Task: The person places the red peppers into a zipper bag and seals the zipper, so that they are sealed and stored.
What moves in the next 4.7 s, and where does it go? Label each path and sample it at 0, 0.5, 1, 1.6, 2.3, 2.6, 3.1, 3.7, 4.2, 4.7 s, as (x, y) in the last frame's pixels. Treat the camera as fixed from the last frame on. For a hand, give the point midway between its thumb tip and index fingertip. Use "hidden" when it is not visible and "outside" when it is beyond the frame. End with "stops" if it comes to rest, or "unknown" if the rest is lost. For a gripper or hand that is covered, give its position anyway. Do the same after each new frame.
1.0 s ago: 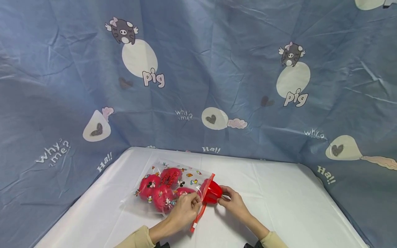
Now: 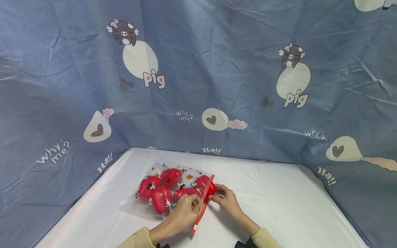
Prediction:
red bell pepper: (203, 187) (200, 185) (198, 184) (195, 183) stops
left hand: (196, 206) (196, 206) (196, 206) (196, 206) (196, 207) (196, 207) (192, 217) (191, 232) (191, 223) (200, 237)
right hand: (207, 191) (204, 190) (202, 189) (200, 190) (203, 193) (207, 198) (203, 210) (192, 231) (193, 222) (206, 191)

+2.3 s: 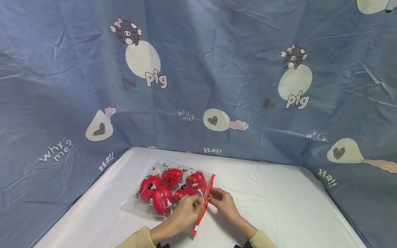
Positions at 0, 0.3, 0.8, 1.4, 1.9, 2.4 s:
left hand: (197, 207) (197, 207) (193, 217) (192, 232) (192, 223) (201, 237)
right hand: (204, 193) (207, 198) (204, 210) (192, 231) (194, 222) (207, 191)

